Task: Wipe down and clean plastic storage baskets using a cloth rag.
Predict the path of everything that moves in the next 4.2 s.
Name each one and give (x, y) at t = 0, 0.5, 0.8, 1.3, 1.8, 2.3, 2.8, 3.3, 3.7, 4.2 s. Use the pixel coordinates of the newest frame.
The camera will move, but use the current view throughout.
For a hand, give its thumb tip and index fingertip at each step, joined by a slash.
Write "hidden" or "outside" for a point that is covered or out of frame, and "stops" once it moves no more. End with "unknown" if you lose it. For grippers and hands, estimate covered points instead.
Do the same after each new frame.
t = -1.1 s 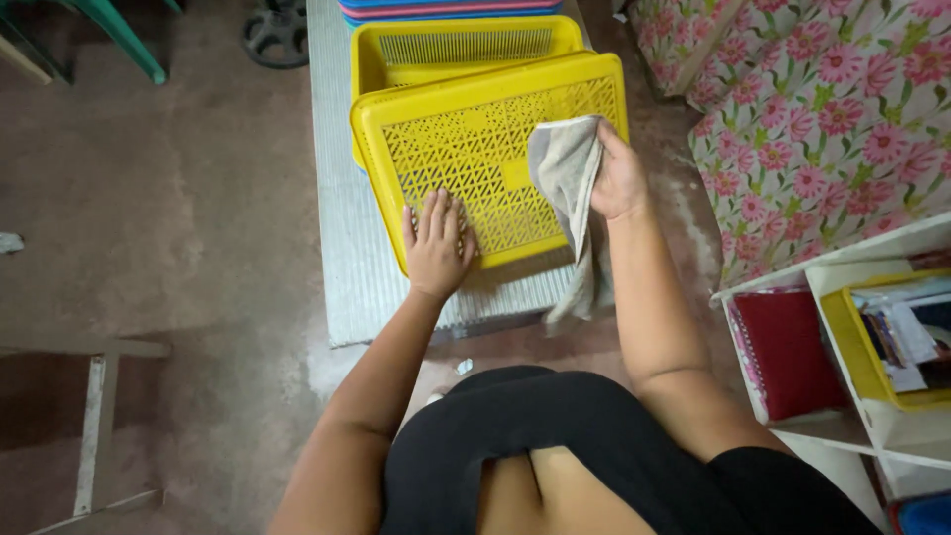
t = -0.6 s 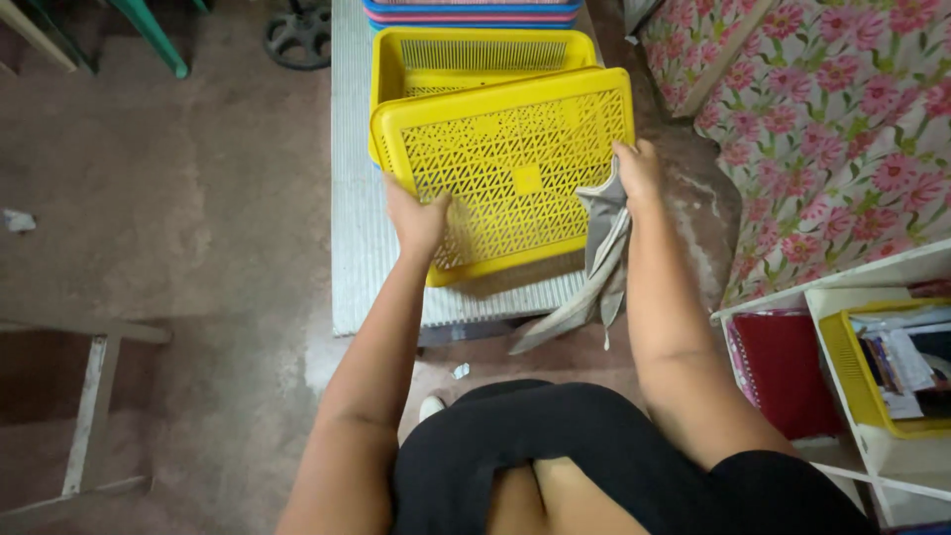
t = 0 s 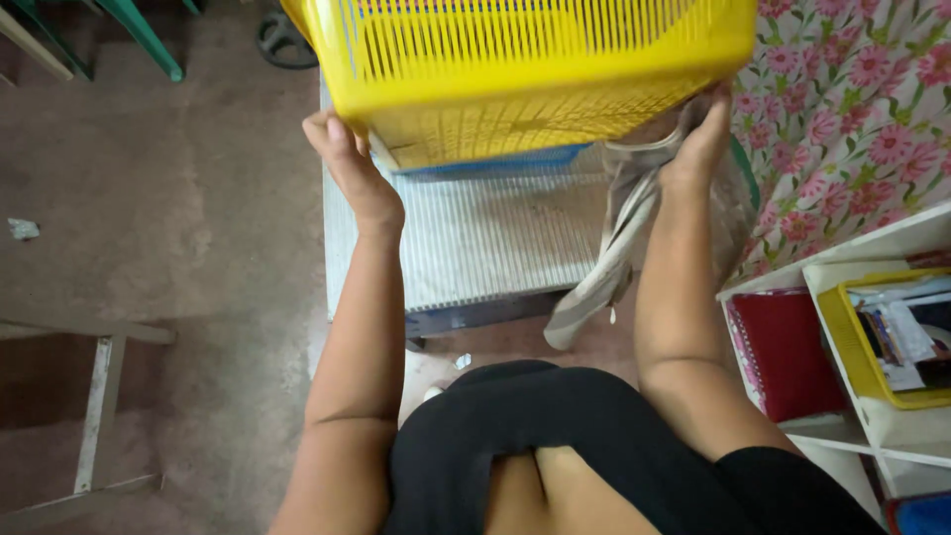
yellow plastic basket: (528, 74) (495, 114) (479, 96) (477, 94) (478, 69) (475, 40) (484, 57) (487, 72) (478, 102) (478, 102)
grey cloth rag: (621, 230) (581, 244) (572, 234) (573, 242) (558, 286) (559, 284) (561, 288) (567, 285) (567, 257) (573, 215)
left hand: (337, 126)/(346, 123) (396, 149)/(343, 121) (453, 146)/(401, 110) (449, 160)/(442, 96) (437, 141)/(437, 138) (440, 138)/(440, 142) (443, 148)/(442, 149) (465, 207)/(451, 150) (498, 208)/(472, 149) (544, 229)/(536, 224)
right hand: (730, 92)/(712, 84) (633, 134)/(618, 132) (607, 117)/(599, 120) (582, 142)/(591, 138) (544, 153)/(544, 135) (546, 151)/(545, 135) (543, 155)/(545, 141) (543, 189)/(544, 158) (555, 144)/(556, 122) (647, 79)/(639, 50)

